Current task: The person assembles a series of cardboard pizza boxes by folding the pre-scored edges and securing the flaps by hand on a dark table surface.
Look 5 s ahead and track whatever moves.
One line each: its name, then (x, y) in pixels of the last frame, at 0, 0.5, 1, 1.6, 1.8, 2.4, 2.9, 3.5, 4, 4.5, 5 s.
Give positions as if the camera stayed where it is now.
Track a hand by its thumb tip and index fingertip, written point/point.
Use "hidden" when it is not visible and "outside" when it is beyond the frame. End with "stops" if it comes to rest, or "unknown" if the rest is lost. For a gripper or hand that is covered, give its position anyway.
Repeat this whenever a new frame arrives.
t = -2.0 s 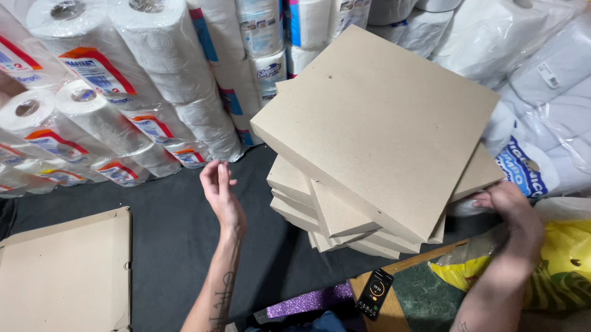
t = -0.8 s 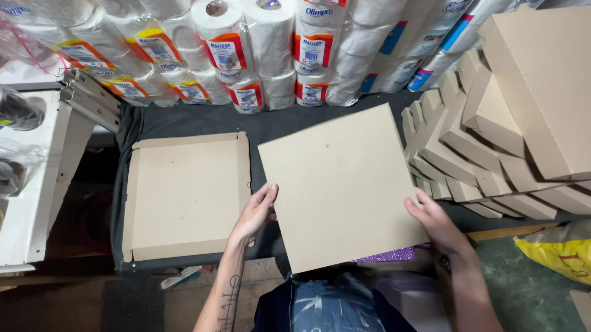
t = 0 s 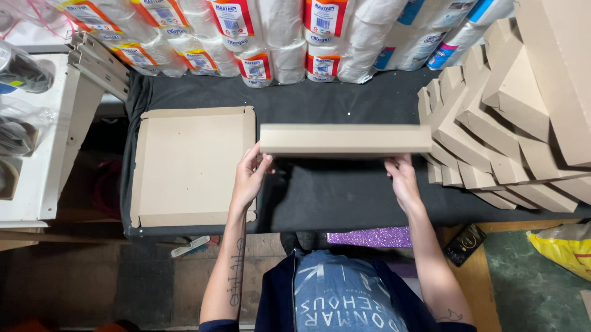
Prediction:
brown cardboard pizza box tray: (344, 140) (318, 160) (317, 159) (319, 159) (318, 159) (329, 162) (329, 148) (330, 151) (331, 154) (333, 157) (331, 148)
left hand: (271, 158)/(265, 138) (266, 168)/(271, 156) (360, 208)/(350, 209) (363, 204)/(353, 207) (363, 205)/(353, 208) (281, 221)/(287, 207) (346, 208)/(336, 207) (354, 208)/(343, 209) (356, 211)/(345, 212) (339, 223)/(338, 207) (305, 215)/(302, 204)
right hand: (386, 157)/(387, 143) (374, 183)/(374, 165) (370, 211)/(369, 209) (373, 209)/(370, 209) (370, 209)/(367, 207) (397, 192)/(395, 189) (358, 217)/(355, 215) (364, 213)/(363, 213) (367, 216)/(366, 214) (384, 217)/(383, 214) (386, 202)/(384, 197)

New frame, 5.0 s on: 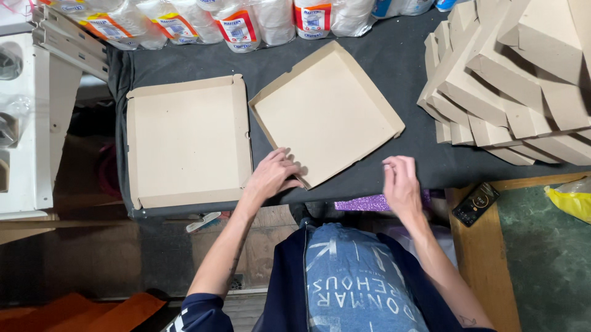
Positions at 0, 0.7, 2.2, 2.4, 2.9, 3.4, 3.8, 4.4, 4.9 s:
brown cardboard pizza box tray: (326, 113) (326, 116) (329, 112) (328, 113) (326, 114) (332, 125) (325, 122) (282, 126) (164, 143)
left hand: (303, 188)/(299, 177) (353, 183)/(348, 183) (346, 185)/(336, 185) (344, 183)/(333, 185) (344, 185)/(333, 184) (308, 203)/(308, 174) (317, 181)/(324, 175) (196, 192)/(192, 187) (117, 161)/(96, 153)
right hand: (388, 168)/(385, 163) (357, 185)/(357, 184) (354, 196)/(352, 193) (351, 195)/(350, 192) (353, 193)/(354, 190) (397, 185)/(390, 184) (397, 144)/(386, 132) (340, 150)/(341, 128) (227, 145)/(244, 119)

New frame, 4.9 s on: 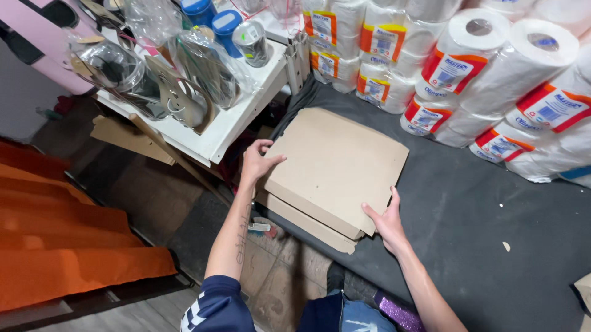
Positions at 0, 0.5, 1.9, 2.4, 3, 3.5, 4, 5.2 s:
brown cardboard pizza box tray: outside outside outside outside outside (580, 315) (501, 252) (469, 238)
left hand: (284, 159)/(271, 143) (280, 160)/(259, 157) (337, 187)/(330, 166) outside outside (476, 232)/(485, 225) (403, 233)/(416, 211) (484, 313)/(466, 309)
right hand: (374, 201)/(397, 188) (348, 219)/(379, 201) (412, 259)/(420, 249) outside unknown

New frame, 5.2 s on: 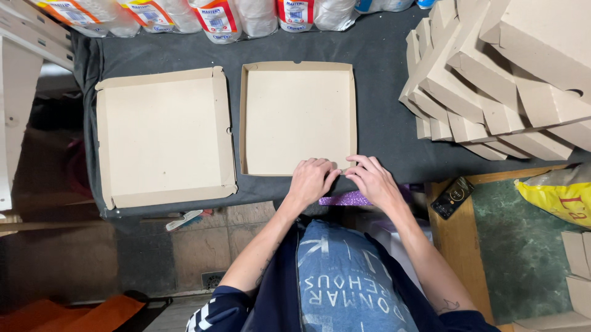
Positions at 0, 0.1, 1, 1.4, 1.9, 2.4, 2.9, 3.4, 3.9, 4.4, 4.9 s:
brown cardboard pizza box tray: (298, 119) (301, 118) (307, 108) (306, 110) (310, 113) (314, 102) (307, 107) (309, 116) (312, 118) (315, 112) (307, 109)
left hand: (340, 172)/(330, 176) (339, 171)/(329, 175) (333, 172)/(325, 172) (341, 171)/(336, 173) (336, 178)/(331, 172) (280, 173)/(279, 169) (332, 174)/(326, 175) (339, 179)/(335, 181) (317, 194)/(318, 178) (291, 181)/(290, 175) (332, 177)/(324, 179)
right hand: (349, 176)/(350, 174) (360, 176)/(360, 174) (337, 182)/(337, 177) (346, 175)/(348, 173) (368, 179)/(368, 176) (354, 166)/(351, 164) (338, 180)/(338, 177) (347, 184)/(347, 182) (371, 182)/(369, 179) (345, 183)/(342, 180) (344, 183)/(343, 180)

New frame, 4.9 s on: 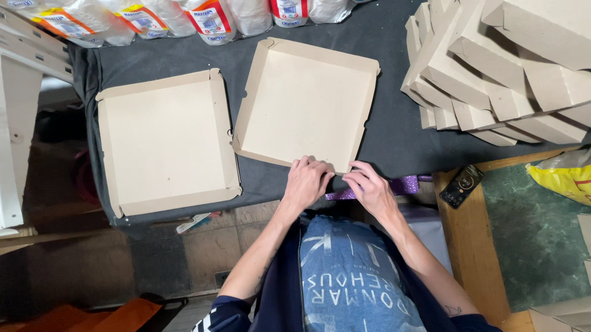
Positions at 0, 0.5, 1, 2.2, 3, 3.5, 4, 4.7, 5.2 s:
brown cardboard pizza box tray: (307, 106) (308, 111) (316, 113) (307, 123) (186, 133) (160, 150) (160, 145) (159, 148) (157, 150)
left hand: (334, 174)/(326, 176) (337, 177)/(333, 180) (291, 191)/(303, 173) (238, 133)/(252, 123) (91, 151)/(86, 148) (94, 153)/(89, 153) (91, 149)/(86, 154) (91, 150)/(83, 152) (211, 150)/(188, 131)
right hand: (347, 179)/(345, 177) (347, 181)/(347, 179) (380, 173)/(380, 171) (377, 132)/(367, 123) (256, 112)/(258, 98) (202, 162)/(218, 122) (202, 154)/(224, 126) (203, 188)/(215, 141) (263, 163)/(262, 139)

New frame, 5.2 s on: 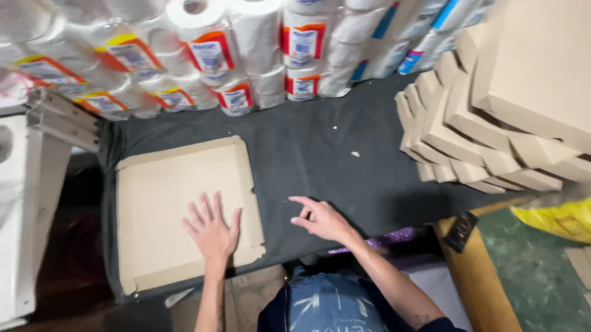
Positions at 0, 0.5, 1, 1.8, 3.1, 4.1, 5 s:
brown cardboard pizza box tray: (187, 214) (198, 204) stops
brown cardboard pizza box tray: (545, 69) (545, 69) outside (380, 219) (336, 192) (341, 178) (343, 183)
left hand: (241, 211)/(218, 195) (392, 169)/(381, 148) (519, 83)/(487, 71) (261, 174)/(269, 171) (274, 213)/(280, 197) (376, 217)/(365, 219) (305, 255)/(309, 232)
right hand: (297, 221)/(293, 199) outside outside (497, 201)/(432, 182) (387, 202)/(381, 183) (390, 218)/(386, 218) (406, 202)/(404, 201)

